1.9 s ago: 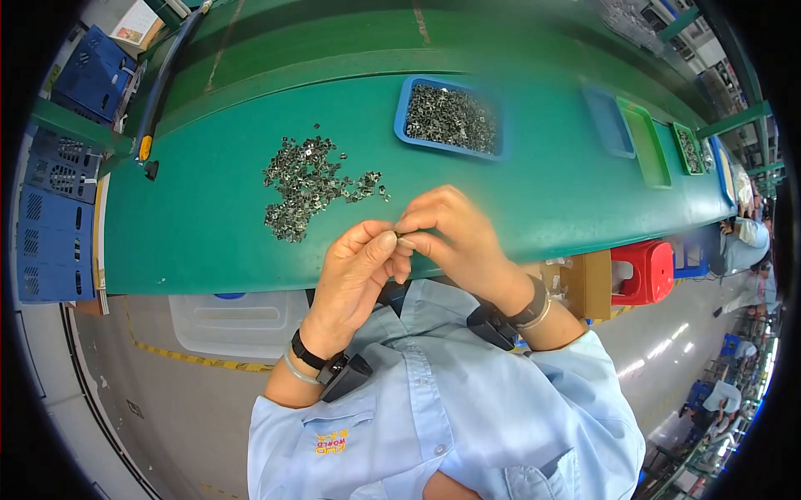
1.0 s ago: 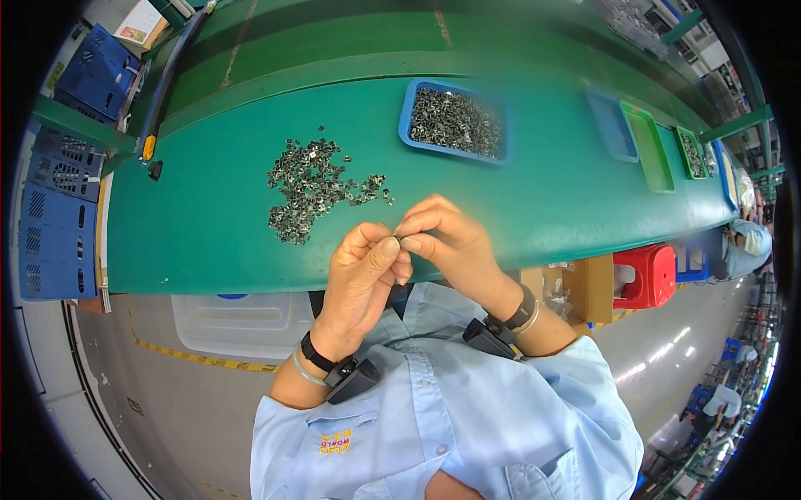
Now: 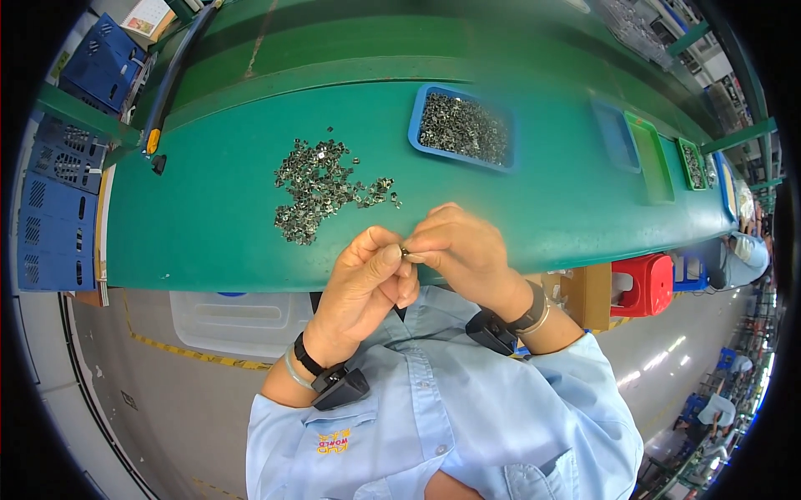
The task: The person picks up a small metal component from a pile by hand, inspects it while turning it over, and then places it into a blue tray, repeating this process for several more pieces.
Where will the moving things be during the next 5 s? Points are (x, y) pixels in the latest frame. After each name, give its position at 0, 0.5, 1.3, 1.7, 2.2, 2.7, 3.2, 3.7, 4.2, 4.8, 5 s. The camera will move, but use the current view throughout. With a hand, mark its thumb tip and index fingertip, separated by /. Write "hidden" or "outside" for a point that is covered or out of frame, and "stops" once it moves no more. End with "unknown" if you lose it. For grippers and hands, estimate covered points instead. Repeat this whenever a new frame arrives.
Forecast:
small dark metal component: (404, 251) (409, 241) (413, 244) (470, 134) hidden hidden hidden hidden hidden hidden hidden
small dark metal component: (398, 204) (398, 204) (398, 204) (398, 204) (394, 199) (407, 224) (404, 234) stops
left hand: (386, 244)/(395, 250) (388, 233)/(397, 245) (399, 236)/(403, 246) (356, 228)/(369, 233) (365, 231)/(376, 233) (398, 226)/(410, 225) (392, 228)/(408, 235) (386, 232)/(408, 236) (394, 232)/(410, 234) (393, 239)/(402, 242) (395, 238)/(402, 244)
right hand: (409, 255)/(413, 246) (413, 246)/(414, 236) (415, 249)/(418, 242) (483, 146)/(484, 140) (406, 208)/(403, 199) (416, 231)/(413, 221) (417, 241)/(412, 223) (413, 240)/(412, 225) (415, 239)/(412, 228) (409, 244)/(406, 233) (409, 246)/(407, 233)

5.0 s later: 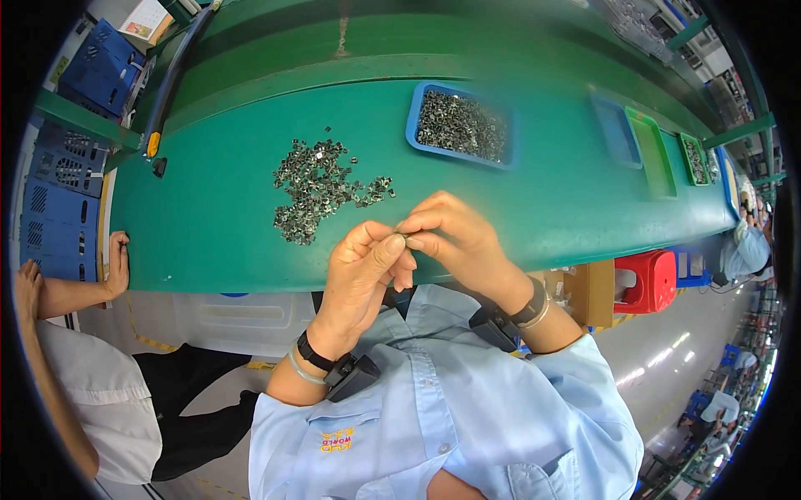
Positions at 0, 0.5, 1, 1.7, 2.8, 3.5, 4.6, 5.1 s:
small dark metal component: (403, 235) (397, 247) (382, 244) (391, 239) (399, 224) hidden hidden hidden
small dark metal component: (392, 194) (392, 194) (392, 194) (392, 194) hidden (396, 183) (405, 235) (404, 243)
left hand: (392, 237)/(400, 243) (383, 245)/(392, 250) (378, 242)/(380, 246) (385, 233)/(392, 238) (395, 221)/(410, 223) (353, 233)/(367, 231) (391, 233)/(405, 234) (390, 241)/(402, 240)
right hand: (407, 245)/(404, 232) (406, 251)/(404, 240) (394, 250)/(394, 243) (408, 240)/(408, 230) (421, 221)/(425, 217) (408, 184)/(401, 175) (413, 241)/(410, 225) (413, 249)/(414, 235)

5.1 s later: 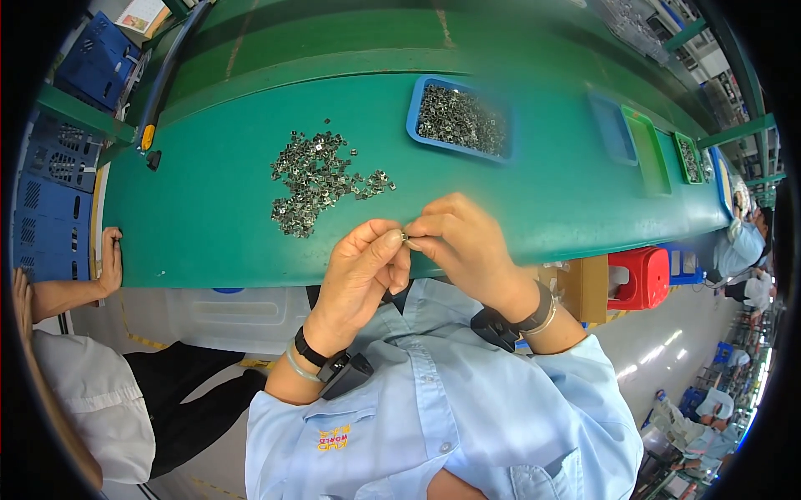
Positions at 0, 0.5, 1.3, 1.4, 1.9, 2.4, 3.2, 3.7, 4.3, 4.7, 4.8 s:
small dark metal component: (392, 186) (392, 186) (392, 186) (392, 186) (392, 186) (392, 186) (387, 183) (408, 212) (417, 232) (412, 243) (413, 240)
left hand: (392, 233)/(403, 233) (398, 233)/(408, 235) (401, 233)/(404, 240) (399, 232)/(404, 239) (394, 236)/(403, 244) (394, 229)/(403, 240) (363, 230)/(373, 237) (389, 216)/(404, 221) (399, 227)/(413, 235) (395, 236)/(404, 243) (394, 233)/(404, 239)
right hand: (415, 242)/(417, 227) (421, 243)/(423, 230) (424, 243)/(423, 232) (423, 243)/(423, 232) (418, 251)/(420, 241) (419, 240)/(422, 231) (401, 192)/(406, 183) (419, 222)/(419, 210) (423, 236)/(423, 225) stops

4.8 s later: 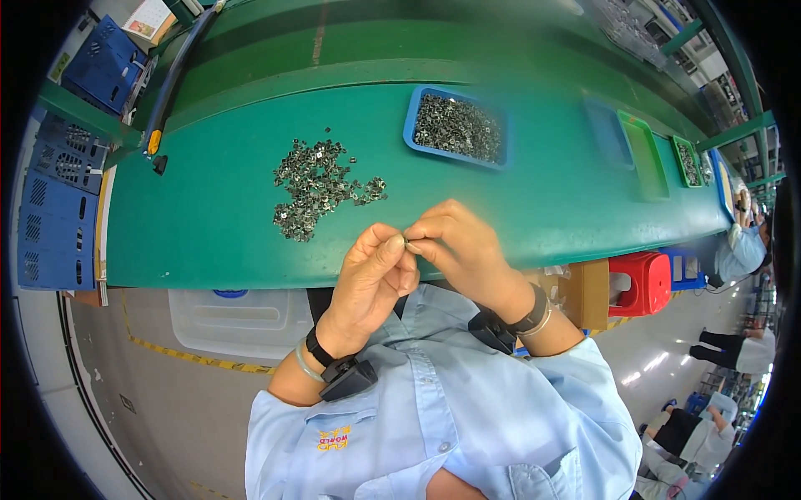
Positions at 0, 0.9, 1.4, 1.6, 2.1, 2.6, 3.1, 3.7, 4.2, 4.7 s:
small dark metal component: (405, 241) (401, 247) (407, 239) (408, 237) (457, 139) hidden hidden hidden hidden hidden
left hand: (390, 237)/(399, 242) (384, 238)/(392, 244) (386, 232)/(397, 242) (391, 234)/(401, 242) (380, 232)/(392, 227) (370, 233)/(383, 224) (363, 225)/(376, 217) (372, 197)/(378, 198) (371, 197)/(377, 196) (375, 199)/(376, 192)
right hand: (414, 243)/(414, 232) (407, 253)/(410, 244) (410, 246)/(414, 235) (411, 245)/(416, 234) (460, 154)/(457, 144) (426, 187)/(414, 179) (400, 196)/(397, 185) stops

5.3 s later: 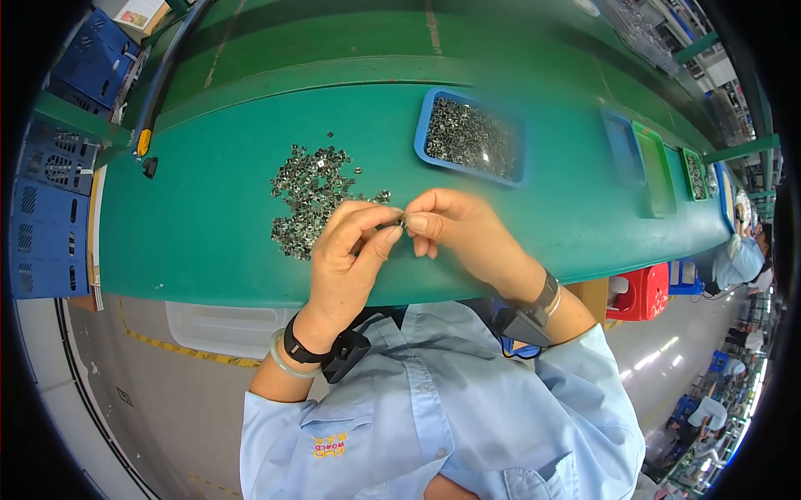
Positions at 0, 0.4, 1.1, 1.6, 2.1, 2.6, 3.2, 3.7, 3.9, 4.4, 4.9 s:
small dark metal component: (402, 221) (401, 244) (409, 262) (411, 273) (401, 270) (398, 270) (387, 270) (395, 265) stops
left hand: (395, 232)/(394, 215) (394, 245)/(397, 241) (399, 263)/(402, 266) (397, 274)/(403, 278) (388, 269)/(398, 274) (384, 268)/(396, 275) (374, 270)/(384, 277) (378, 265)/(388, 271) (377, 261)/(391, 270) (383, 264)/(393, 269) (380, 269)/(391, 272)
right hand: (412, 222)/(407, 224) (414, 252)/(411, 235) (415, 271)/(415, 259) (418, 281)/(420, 270) (410, 278)/(412, 268) (408, 274)/(403, 265) (395, 278)/(393, 266) (401, 270)/(398, 258) stops

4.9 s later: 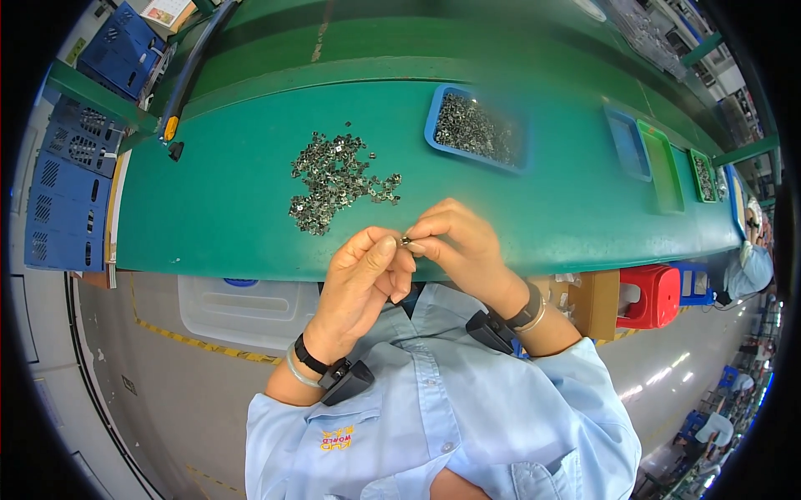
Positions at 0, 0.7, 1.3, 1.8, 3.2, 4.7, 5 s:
left hand: (387, 238)/(398, 243) (386, 244)/(391, 249) (392, 235)/(403, 247) (394, 234)/(401, 245) (358, 231)/(371, 232) (396, 199)/(404, 199) (398, 200)/(405, 199)
right hand: (413, 244)/(410, 232) (406, 252)/(406, 242) (419, 243)/(411, 233) (417, 241)/(409, 233) (469, 142)/(470, 133) (420, 204)/(418, 189) (417, 204)/(416, 189)

